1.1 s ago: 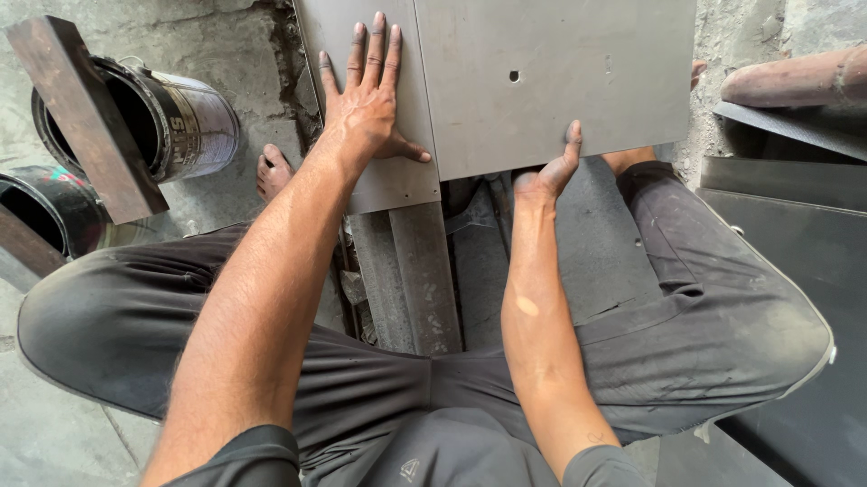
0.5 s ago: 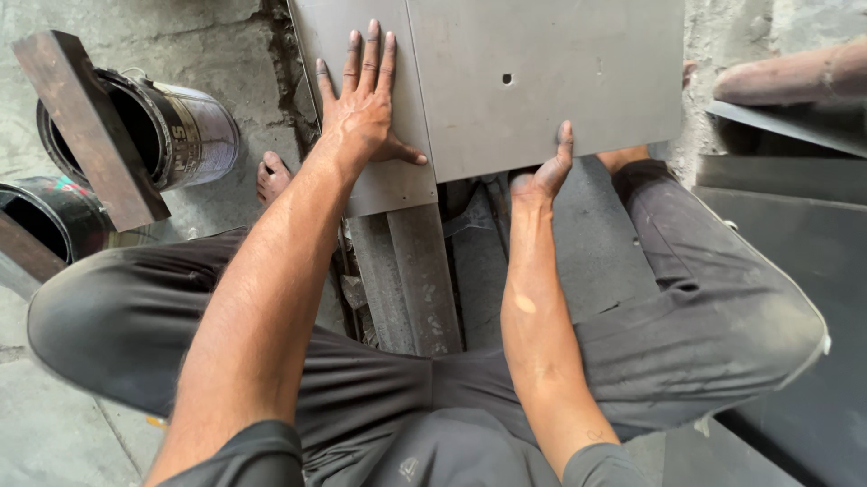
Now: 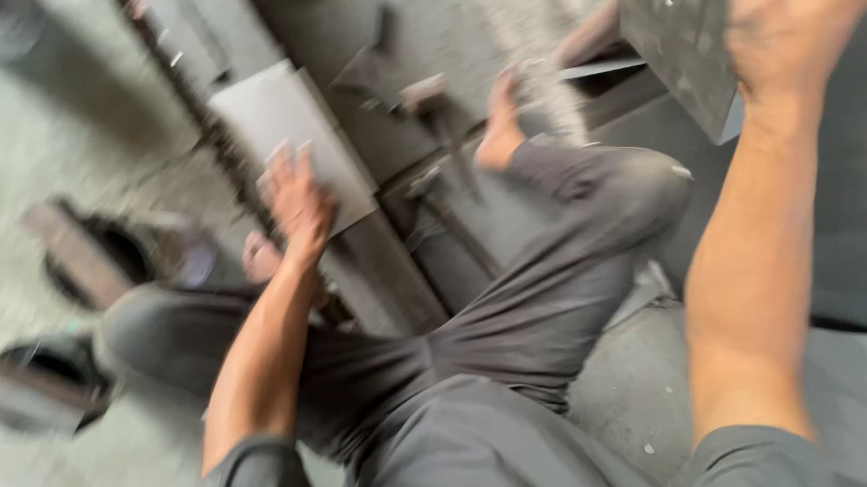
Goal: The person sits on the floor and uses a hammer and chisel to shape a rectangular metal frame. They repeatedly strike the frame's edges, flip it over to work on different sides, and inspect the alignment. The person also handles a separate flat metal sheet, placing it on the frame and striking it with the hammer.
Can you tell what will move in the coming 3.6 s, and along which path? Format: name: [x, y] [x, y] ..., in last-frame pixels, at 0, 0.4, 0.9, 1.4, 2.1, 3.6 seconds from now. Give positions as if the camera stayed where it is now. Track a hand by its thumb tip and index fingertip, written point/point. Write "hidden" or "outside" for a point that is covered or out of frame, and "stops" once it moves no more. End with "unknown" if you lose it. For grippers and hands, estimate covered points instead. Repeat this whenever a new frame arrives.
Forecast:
large gray metal panel with a hole: [681, 61] [624, 95] [662, 155] [654, 148] stops
narrow gray metal panel: [295, 146] [313, 140] [360, 98] outside [593, 169] [616, 262]
left hand: [326, 190]/[300, 151] [282, 186]/[257, 170] [318, 128]/[306, 118] [462, 80]/[440, 34] [398, 176]/[391, 146] [382, 274]/[383, 262]
right hand: [703, 16]/outside [630, 120]/[665, 90] [631, 114]/[647, 90] [568, 58]/[610, 7] [577, 134]/[589, 120] [659, 303]/[696, 307]

